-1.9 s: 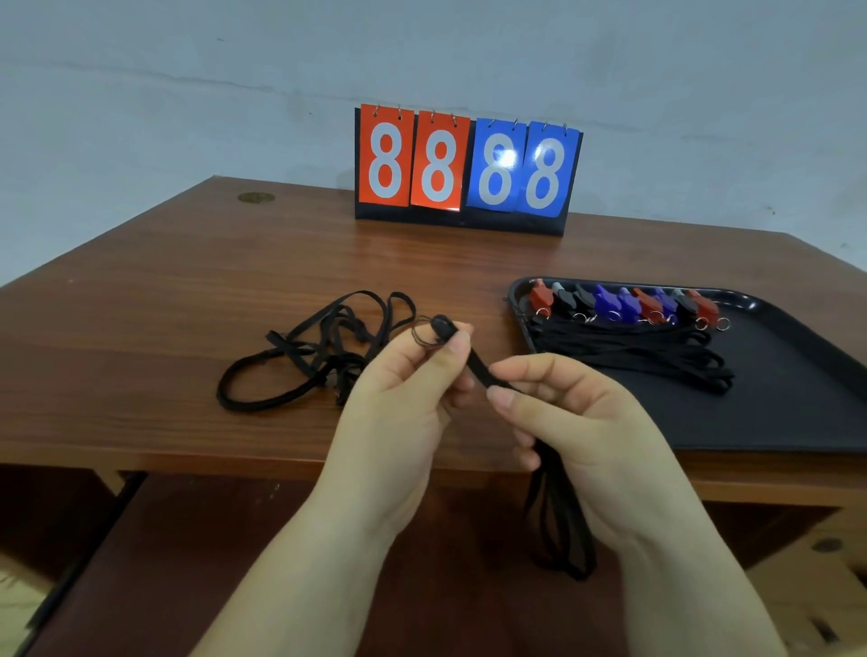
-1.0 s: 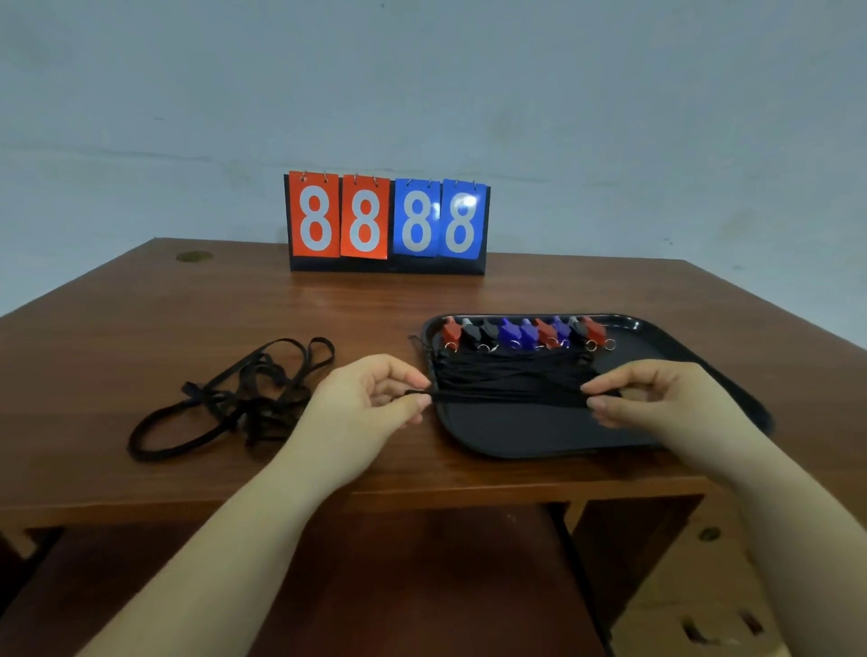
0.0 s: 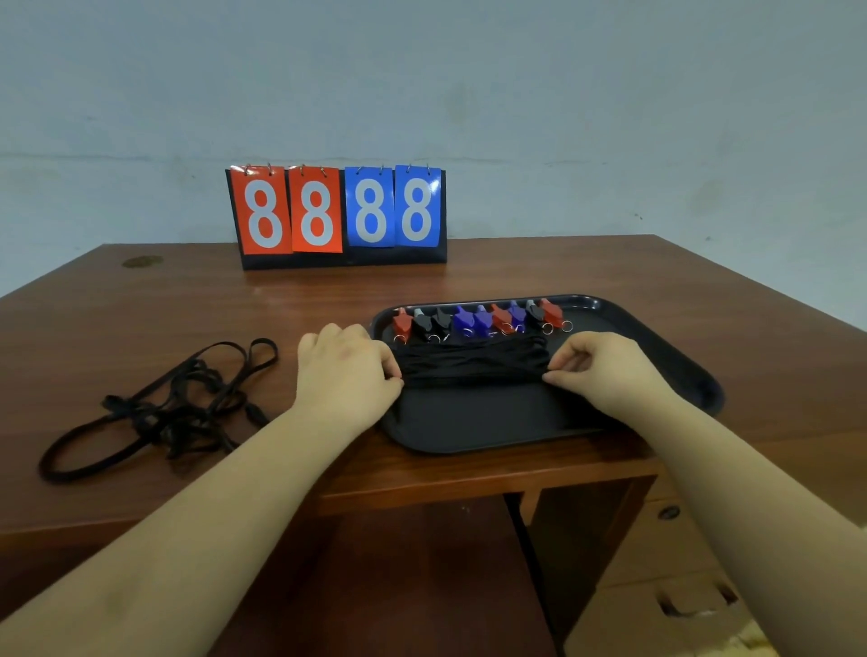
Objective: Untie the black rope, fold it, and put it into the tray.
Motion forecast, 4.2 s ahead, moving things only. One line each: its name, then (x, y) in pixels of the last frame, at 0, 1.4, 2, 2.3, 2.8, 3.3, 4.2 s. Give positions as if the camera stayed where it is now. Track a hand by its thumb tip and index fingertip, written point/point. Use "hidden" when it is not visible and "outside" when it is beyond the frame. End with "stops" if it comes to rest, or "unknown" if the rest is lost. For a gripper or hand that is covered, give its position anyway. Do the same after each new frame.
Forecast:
black rope lanyard: (115, 427) (257, 402) (244, 317) (238, 269) (236, 256) (246, 321) outside
left hand: (405, 364)/(402, 366) (234, 400)/(236, 410) (114, 338)/(147, 346) (92, 304)/(127, 296) (86, 258)/(122, 248) (117, 443)/(145, 462) outside
right hand: (544, 374)/(548, 367) (238, 413)/(237, 419) (327, 290)/(317, 294) (342, 277)/(330, 278) (326, 279)/(314, 281) (316, 392)/(302, 405) outside

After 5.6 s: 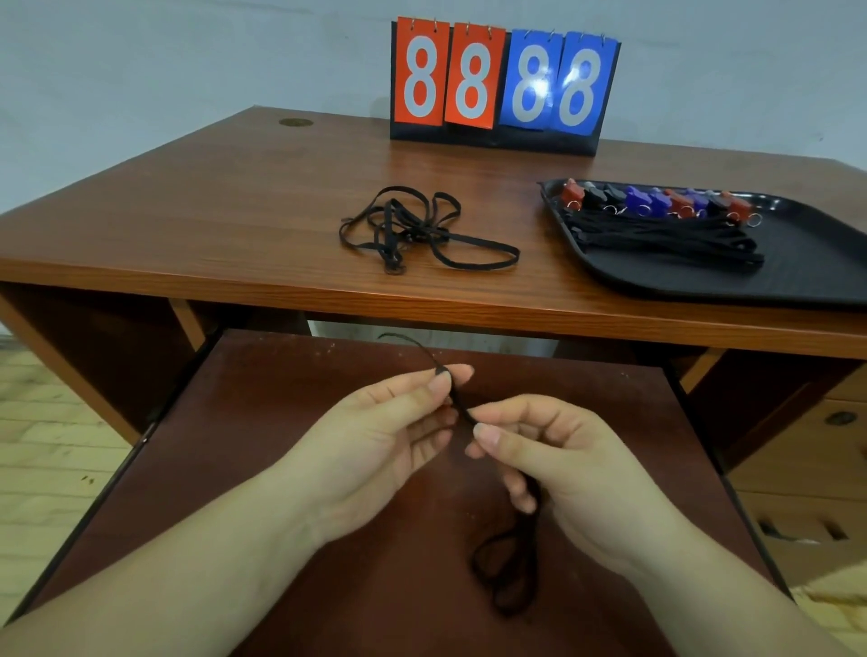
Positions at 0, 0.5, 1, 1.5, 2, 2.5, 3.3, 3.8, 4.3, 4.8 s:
black rope lanyard: (515, 522) (484, 406) (460, 427) (466, 390) (471, 418) (459, 436) (468, 460) (468, 477) (469, 472) (474, 402)
left hand: (446, 381)/(480, 376) (333, 286)/(347, 288) (449, 380)/(461, 405) (390, 339)/(407, 363) (460, 385)/(479, 363) (474, 413)/(487, 388) (478, 424)/(491, 387) (488, 420)/(507, 399) (477, 414)/(483, 402) (426, 369)/(431, 375)
right hand: (480, 444)/(459, 426) (558, 421)/(543, 412) (475, 438)/(471, 426) (545, 398)/(546, 391) (501, 409)/(514, 398) (493, 432)/(485, 387) (483, 424)/(473, 416) (483, 440)/(468, 432) (455, 456)/(479, 417) (513, 419)/(491, 402)

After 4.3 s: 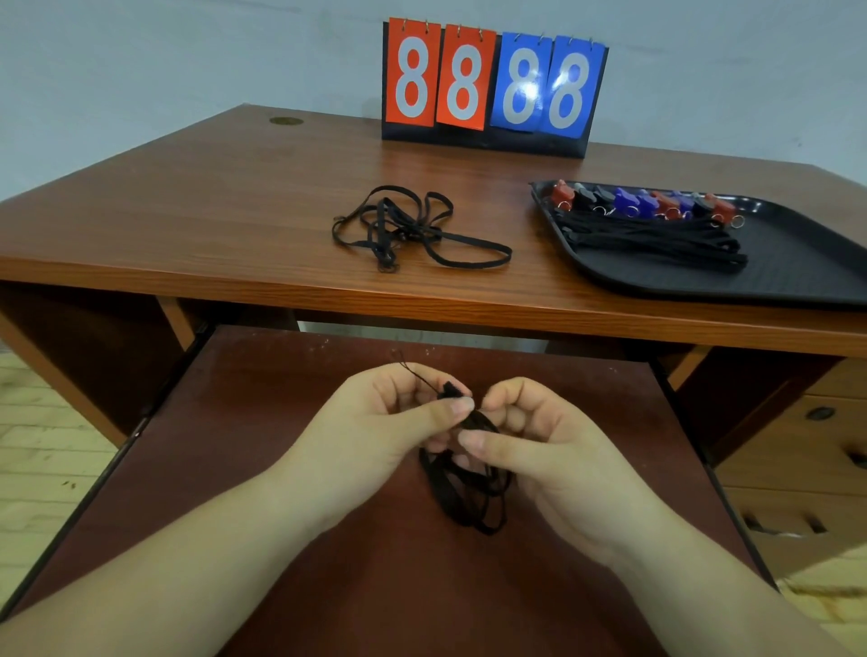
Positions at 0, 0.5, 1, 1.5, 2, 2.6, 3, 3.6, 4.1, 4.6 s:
black rope lanyard: (465, 467) (469, 398) (474, 351) (569, 265) (693, 232) (655, 253) (653, 249) hidden hidden hidden
black rope lanyard: (440, 240) (440, 240) (440, 240) (440, 240) (440, 240) (440, 240) (440, 240) (440, 240) (425, 223) (458, 114)
black rope lanyard: (386, 221) (386, 221) (386, 221) (386, 221) (386, 221) (386, 221) (386, 221) (386, 221) (386, 221) (411, 225)
left hand: (472, 410)/(477, 398) (420, 366)/(427, 371) (377, 312)/(371, 317) (463, 257)/(456, 256) (603, 220)/(604, 214) (598, 223)/(601, 225) (599, 220)/(598, 197) (410, 239)/(411, 214) (396, 242)/(401, 220) (509, 142)/(511, 119)
right hand: (451, 452)/(474, 413) (507, 415)/(486, 398) (573, 383)/(563, 366) (694, 270)/(687, 252) (786, 247)/(798, 235) (726, 260)/(728, 250) (726, 255)/(717, 243) (522, 241)/(521, 231) (446, 224)/(444, 229) (495, 32)/(486, 31)

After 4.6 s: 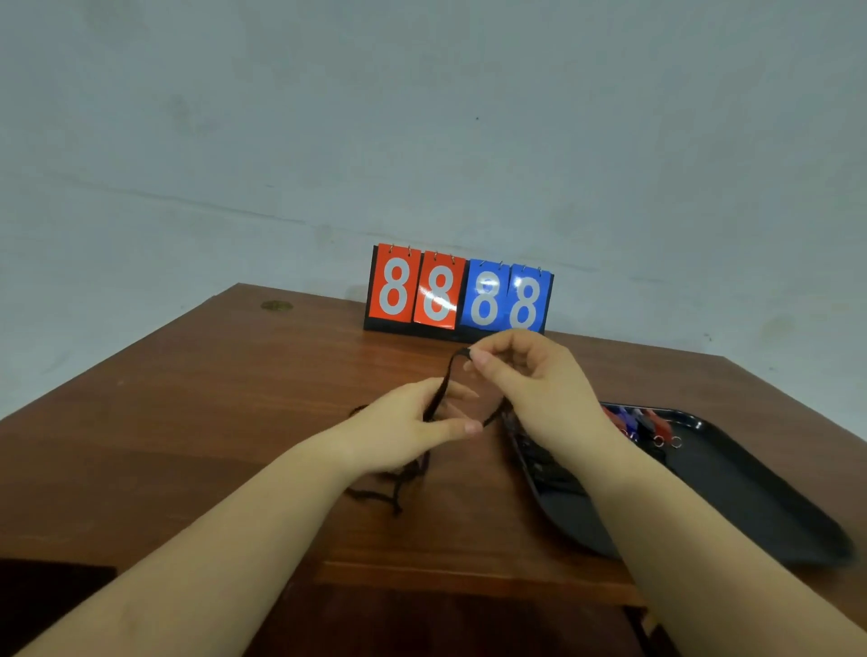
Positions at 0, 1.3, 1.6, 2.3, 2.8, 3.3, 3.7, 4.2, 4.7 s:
black rope lanyard: (440, 393) (436, 428) (422, 427) (442, 443) (506, 491) (512, 464) (491, 450) (470, 476) (484, 468)
black rope lanyard: (393, 481) (379, 448) (369, 445) (354, 455) (323, 449) stops
left hand: (484, 425)/(484, 392) (428, 341)/(438, 381) (415, 335)/(428, 374) (373, 395)/(374, 379) (557, 393)/(583, 371) (540, 382)/(560, 350) (496, 322)/(512, 313) (423, 397)/(434, 391) (435, 430)/(446, 440)
right hand: (473, 351)/(466, 349) (430, 443)/(430, 402) (433, 435)/(427, 416) (542, 391)/(534, 367) (539, 409)/(543, 387) (573, 404)/(544, 372) (503, 424)/(475, 406) (474, 459)/(462, 484) (524, 472)/(507, 497)

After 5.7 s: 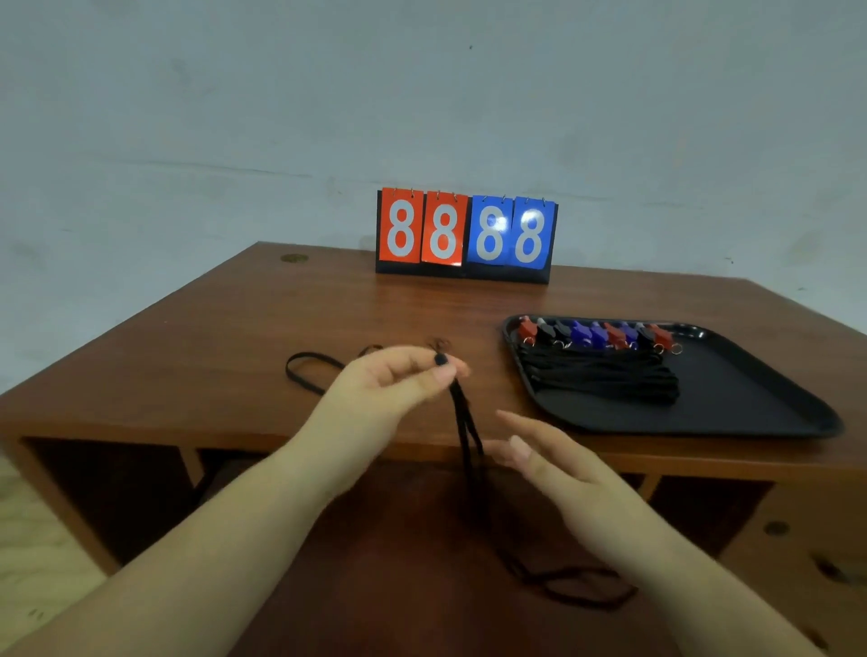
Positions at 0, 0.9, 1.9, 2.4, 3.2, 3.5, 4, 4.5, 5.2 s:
black rope lanyard: (477, 474) (434, 545) (428, 543) (435, 526) (448, 574) (453, 585) (450, 593) (477, 604) (444, 524)
left hand: (448, 366)/(468, 364) (350, 450)/(364, 462) (395, 499)/(401, 517) (380, 487)/(386, 502) (448, 548)/(461, 528) (454, 559)/(468, 549) (462, 545)/(454, 563) (429, 531)/(431, 548) (394, 491)/(394, 491)
right hand: (511, 445)/(484, 407) (494, 548)/(501, 579) (482, 557)/(479, 552) (503, 530)/(506, 537) (458, 557)/(458, 520) (460, 555)/(460, 529) (451, 542)/(437, 550) (457, 571)/(446, 556) (489, 545)/(474, 529)

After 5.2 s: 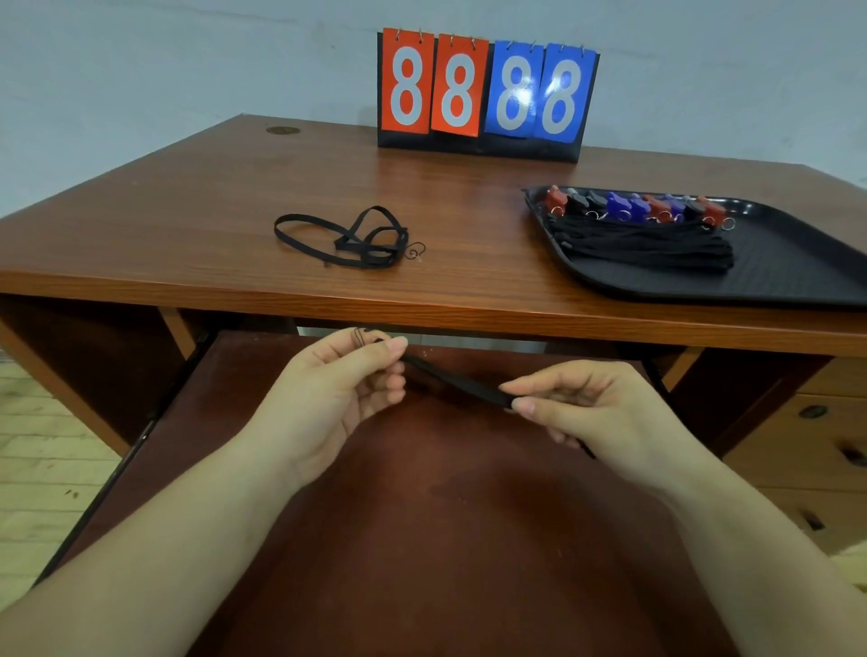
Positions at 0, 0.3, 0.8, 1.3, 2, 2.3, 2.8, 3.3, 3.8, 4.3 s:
black rope lanyard: (461, 383) (466, 364) (483, 347) (483, 332) (678, 245) (682, 260) (652, 262) (639, 264) hidden hidden
black rope lanyard: (348, 240) (348, 240) (348, 240) (348, 240) (348, 240) (348, 240) (348, 240) (348, 240) (348, 240) (363, 250)
left hand: (404, 346)/(404, 346) (380, 333)/(382, 329) (375, 327)/(373, 329) (369, 311)/(372, 308) (563, 234)/(577, 222) (601, 240)/(615, 233) (581, 234)/(592, 239) (558, 230)/(544, 190) (342, 249)/(335, 214) (372, 254)/(381, 220)
right hand: (513, 405)/(495, 390) (553, 393)/(538, 375) (613, 371)/(591, 351) (592, 349)/(597, 333) (802, 258)/(805, 245) (765, 275)/(775, 265) (722, 267)/(730, 256) (724, 258)/(717, 240) (488, 267)/(484, 243) (383, 252)/(379, 241)

